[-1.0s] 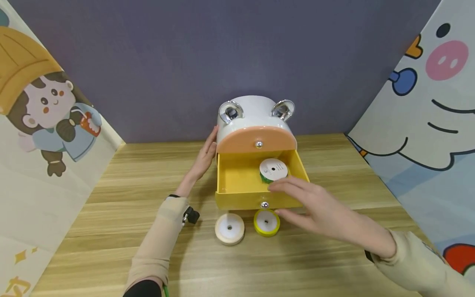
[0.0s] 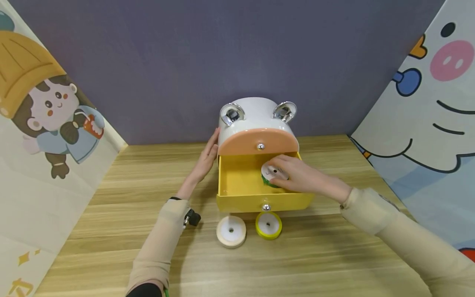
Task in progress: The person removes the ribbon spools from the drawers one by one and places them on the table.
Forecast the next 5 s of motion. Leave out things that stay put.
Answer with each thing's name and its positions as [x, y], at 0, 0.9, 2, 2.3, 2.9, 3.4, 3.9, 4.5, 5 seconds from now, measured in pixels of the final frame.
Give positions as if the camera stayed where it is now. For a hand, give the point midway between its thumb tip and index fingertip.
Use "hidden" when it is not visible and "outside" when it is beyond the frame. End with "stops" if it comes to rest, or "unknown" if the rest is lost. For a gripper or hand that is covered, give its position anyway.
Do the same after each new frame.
green ribbon spool: [275, 173] [274, 172] [272, 175] [270, 177] [267, 175] [279, 171] [314, 170] [341, 187] [331, 207]
right hand: [271, 174] [271, 176] [269, 178] [268, 179] [264, 178] [275, 173] [310, 172] [339, 187] [329, 209]

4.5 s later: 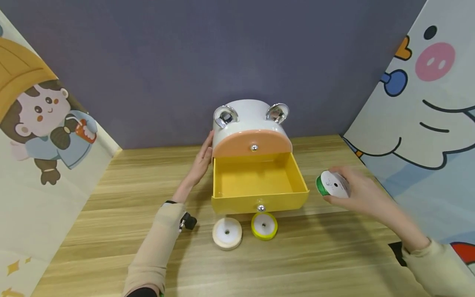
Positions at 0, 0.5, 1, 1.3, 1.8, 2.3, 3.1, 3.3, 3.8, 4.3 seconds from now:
green ribbon spool: [333, 186] [325, 206] [314, 213] [312, 215] stops
right hand: [332, 186] [323, 208] [314, 216] [311, 218] [311, 219] [311, 220] [261, 221] [259, 214] [258, 213] [257, 205]

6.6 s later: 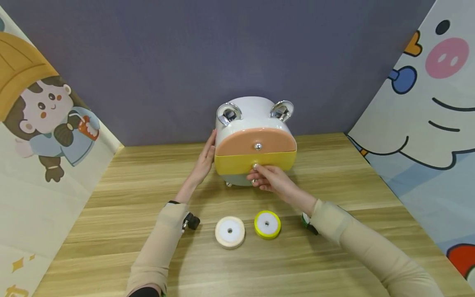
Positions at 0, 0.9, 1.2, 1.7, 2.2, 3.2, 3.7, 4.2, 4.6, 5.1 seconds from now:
right hand: [254, 169] [255, 167] [256, 175] [257, 182] [255, 182] [256, 182] [255, 185] [256, 188] [257, 191] [257, 196]

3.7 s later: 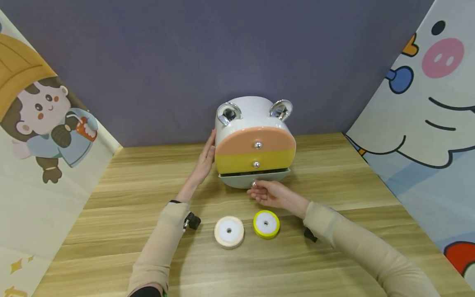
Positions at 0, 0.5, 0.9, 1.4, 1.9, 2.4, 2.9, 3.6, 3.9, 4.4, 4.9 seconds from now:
gray-green drawer with silver knob: [255, 179] [255, 180] [255, 181] [255, 183] [256, 185] [256, 187] stops
right hand: [255, 185] [255, 188] [256, 191] [256, 195] [257, 200] [258, 203] [259, 207] [252, 185] stops

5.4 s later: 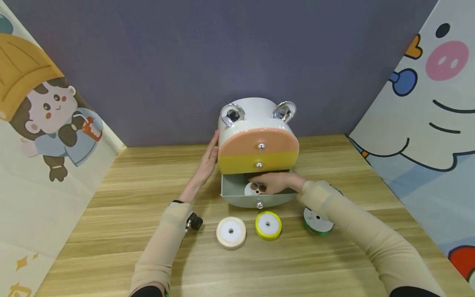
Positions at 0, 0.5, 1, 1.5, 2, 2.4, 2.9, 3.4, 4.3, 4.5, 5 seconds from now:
white ribbon spool with brown circles: [257, 190] [257, 185] [257, 185] [259, 186] [262, 188] [268, 195] [279, 205] [315, 186] [314, 187] [312, 188] [310, 189]
right hand: [257, 191] [255, 187] [257, 187] [262, 193] [263, 187] [269, 196] [281, 206] [317, 187] [316, 187] [314, 188] [310, 192]

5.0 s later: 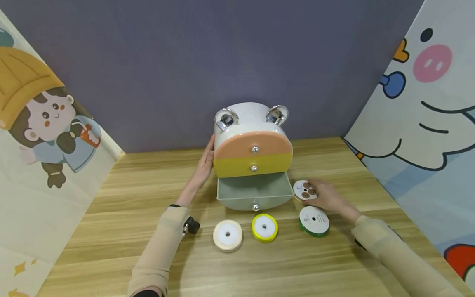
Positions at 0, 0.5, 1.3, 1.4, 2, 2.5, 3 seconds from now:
gray-green drawer with silver knob: [255, 191] [255, 191] [255, 191] [255, 191] [256, 189] [254, 185] [253, 181]
right hand: [305, 194] [310, 188] [265, 214] [261, 213] [259, 207] [256, 198] [253, 189]

